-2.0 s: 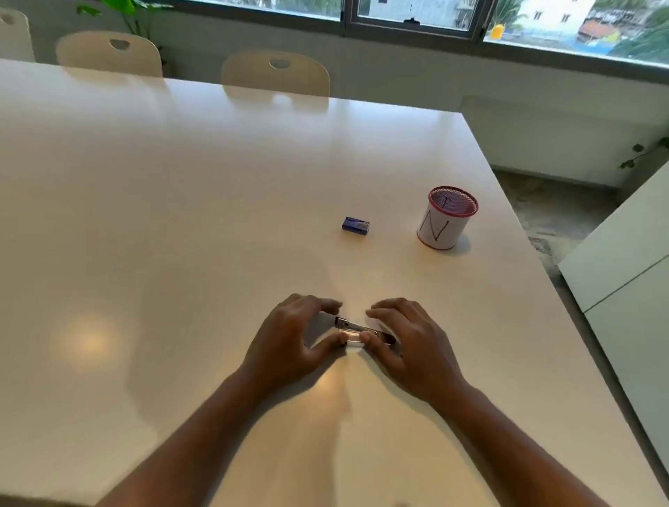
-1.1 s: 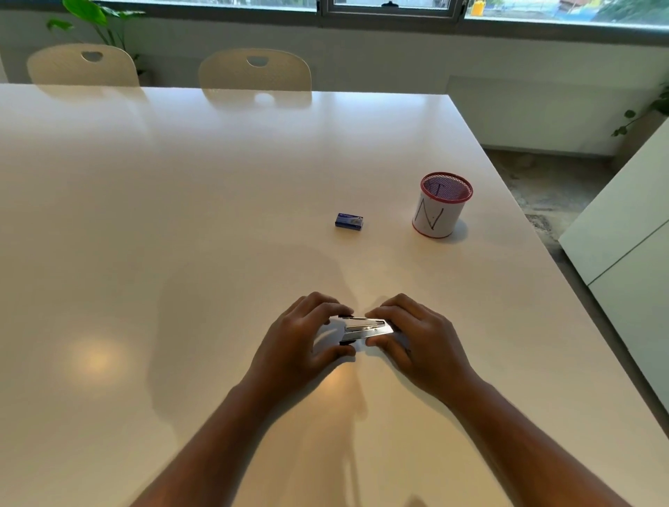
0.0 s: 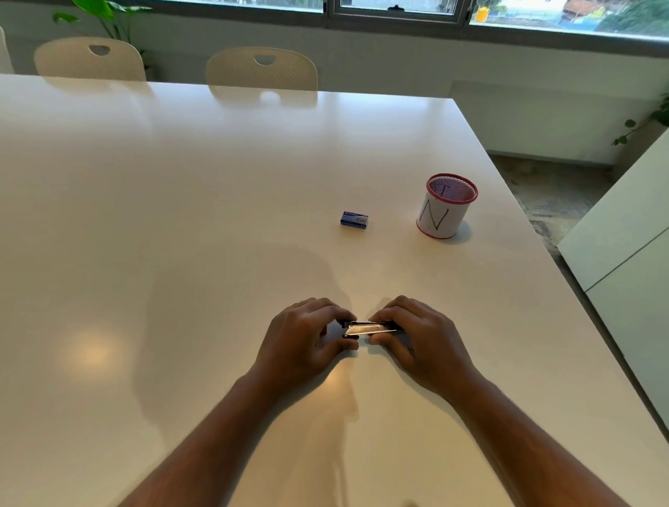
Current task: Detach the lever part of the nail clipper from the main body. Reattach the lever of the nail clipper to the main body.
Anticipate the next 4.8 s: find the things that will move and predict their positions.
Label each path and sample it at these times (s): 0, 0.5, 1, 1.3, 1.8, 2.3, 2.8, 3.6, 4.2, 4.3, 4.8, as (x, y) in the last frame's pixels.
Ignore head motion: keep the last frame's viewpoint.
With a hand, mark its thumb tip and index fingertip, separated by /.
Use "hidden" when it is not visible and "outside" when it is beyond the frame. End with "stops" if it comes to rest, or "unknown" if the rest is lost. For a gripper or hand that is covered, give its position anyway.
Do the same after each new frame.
black and silver stapler: (368, 328) (382, 312) (371, 317) (366, 320) (364, 318) (385, 332) (400, 317) (393, 311) (385, 313) (385, 312) (378, 313)
left hand: (360, 338)/(353, 318) (359, 338)/(348, 291) (357, 320)/(359, 309) (357, 319)/(354, 311) (364, 328)/(360, 320) (369, 330)/(371, 330) (363, 323)/(362, 316) (360, 322)/(360, 308) (356, 324)/(358, 305) (354, 319)/(357, 301) (352, 313)/(360, 299)
right hand: (373, 334)/(372, 318) (387, 310)/(382, 309) (386, 308)/(380, 323) (372, 308)/(371, 314) (366, 314)/(368, 313) (386, 295)/(385, 304) (430, 285)/(427, 270) (416, 303)/(421, 276) (373, 312)/(378, 298) (369, 313)/(375, 299) (356, 304)/(365, 308)

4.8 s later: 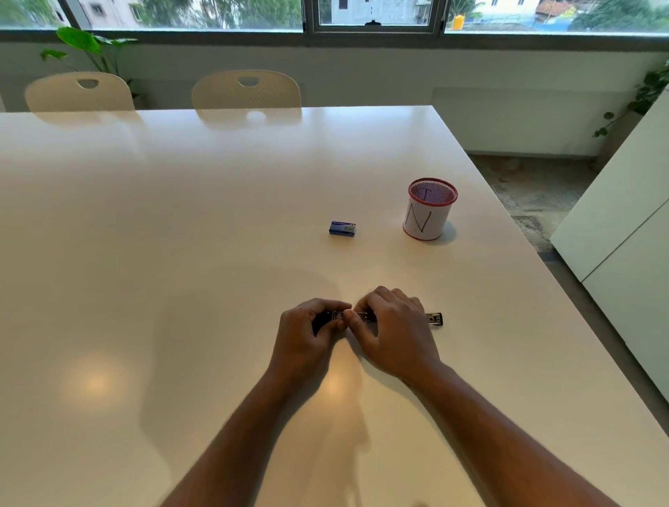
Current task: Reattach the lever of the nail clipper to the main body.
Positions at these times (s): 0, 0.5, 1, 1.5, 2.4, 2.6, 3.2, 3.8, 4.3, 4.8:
right hand: (347, 309)/(357, 313) (350, 314)/(361, 315) (363, 315)/(358, 306) (374, 311)/(365, 317) (359, 332)/(363, 315) (343, 348)/(346, 320) (344, 341)/(344, 315) (355, 334)/(355, 317) (358, 329)/(363, 314) (377, 311)/(385, 293)

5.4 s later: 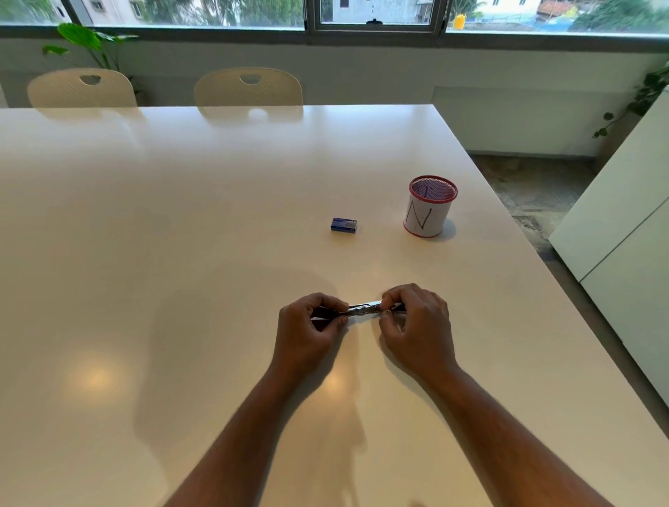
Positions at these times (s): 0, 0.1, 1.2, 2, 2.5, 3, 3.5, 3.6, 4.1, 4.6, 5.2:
black and silver stapler: (371, 307) (371, 305) (359, 291) (360, 299) (364, 292) (388, 285) (376, 307) (377, 307) (377, 303) (379, 294) (379, 290)
left hand: (345, 318)/(349, 309) (343, 318)/(347, 308) (322, 296)/(331, 284) (321, 303)/(330, 282) (303, 296)/(295, 267) (317, 295)/(316, 271) (327, 301)/(332, 282) (326, 300)/(330, 282) (325, 300)/(326, 283) (334, 300)/(330, 281) (331, 297)/(327, 280)
right hand: (386, 315)/(384, 307) (385, 317)/(386, 301) (378, 307)/(373, 283) (371, 308)/(364, 289) (369, 297)/(365, 287) (386, 283)/(376, 281) (377, 304)/(370, 316) (380, 298)/(362, 311) (423, 261)/(371, 290) (421, 273)/(386, 287) (412, 272)/(382, 284)

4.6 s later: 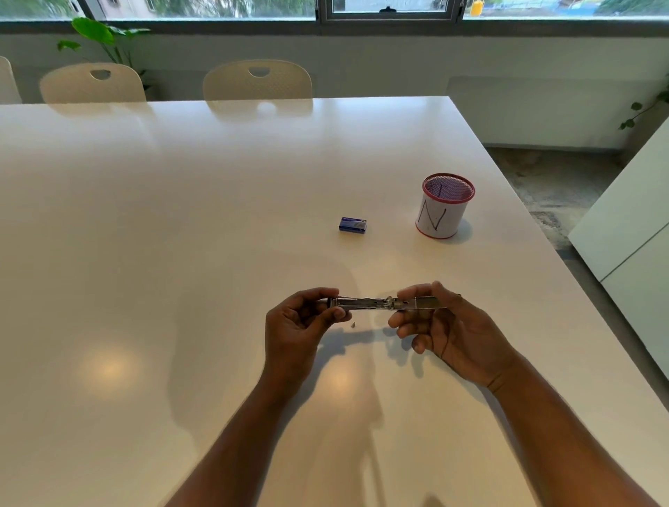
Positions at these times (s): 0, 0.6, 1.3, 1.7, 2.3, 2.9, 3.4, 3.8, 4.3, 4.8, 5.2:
black and silver stapler: (389, 303) (388, 299) (386, 298) (377, 286) (371, 289) (363, 270) (370, 278) (373, 284) (376, 274) (381, 276) (413, 268)
left hand: (340, 309)/(337, 288) (337, 305)/(333, 286) (340, 306)/(334, 288) (330, 306)/(332, 290) (337, 301)/(342, 287) (304, 268)/(320, 254) (322, 258)/(327, 254) (312, 265)/(321, 262) (317, 279)/(325, 271) (312, 284)/(319, 276) (345, 285)/(348, 274)
right hand: (434, 283)/(396, 295) (424, 281)/(392, 292) (415, 289)/(394, 288) (412, 300)/(402, 283) (406, 292)/(384, 281) (398, 276)/(384, 262) (395, 286)/(384, 280) (391, 287)/(383, 287) (409, 272)/(399, 262) (410, 279)/(400, 265) (423, 269)/(411, 276)

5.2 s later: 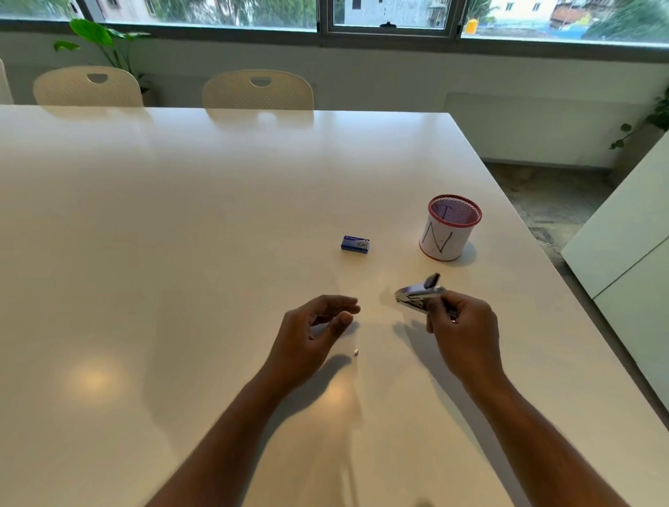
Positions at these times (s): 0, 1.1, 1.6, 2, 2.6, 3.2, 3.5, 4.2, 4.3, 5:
black and silver stapler: (420, 295) (380, 311) (350, 307) (363, 308) (366, 312) (369, 312) (372, 329) stops
left hand: (350, 313)/(353, 299) (342, 315)/(348, 301) (348, 310)/(349, 280) (343, 308)/(345, 280) (347, 313)/(350, 290) (341, 317)/(340, 299) (345, 332)/(343, 318) (335, 337)/(330, 310) (329, 341)/(318, 308) (349, 385)/(309, 309)
right hand: (430, 295)/(419, 304) (411, 305)/(409, 305) (353, 318)/(352, 299) (370, 307)/(370, 299) (374, 315)/(374, 306) (391, 326)/(385, 307) (400, 337)/(392, 318) (405, 338)/(401, 314) (409, 336)/(406, 320) (350, 356)/(358, 349)

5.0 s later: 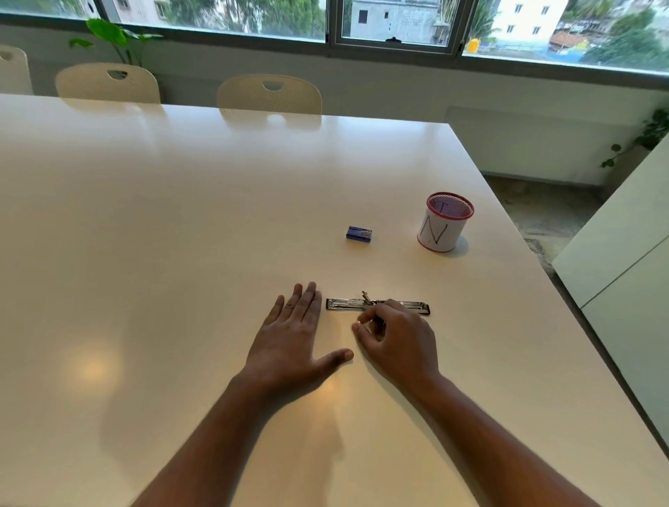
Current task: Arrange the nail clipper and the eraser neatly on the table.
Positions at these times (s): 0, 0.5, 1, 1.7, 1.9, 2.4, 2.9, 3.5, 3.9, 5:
small blue staple box: (359, 234) (359, 234) (359, 234) (359, 234) (359, 234) (359, 234) (359, 234) (364, 235) (381, 258) (385, 352)
left hand: (352, 348)/(318, 284) (356, 346)/(321, 281) (358, 341)/(322, 276) (358, 340)/(323, 274) (359, 341)/(323, 274) (360, 338)/(325, 273) (362, 329)/(328, 265) (362, 325)/(329, 263) (312, 283)/(322, 273) (371, 347)/(372, 341)
right hand: (354, 325)/(361, 321) (382, 321)/(386, 318) (442, 234)/(448, 234) (458, 199)/(459, 204) (448, 202)/(451, 204) (377, 255)/(378, 252) (350, 243)/(370, 216) (357, 240)/(363, 228) (371, 271)/(380, 246) (405, 347)/(400, 332)

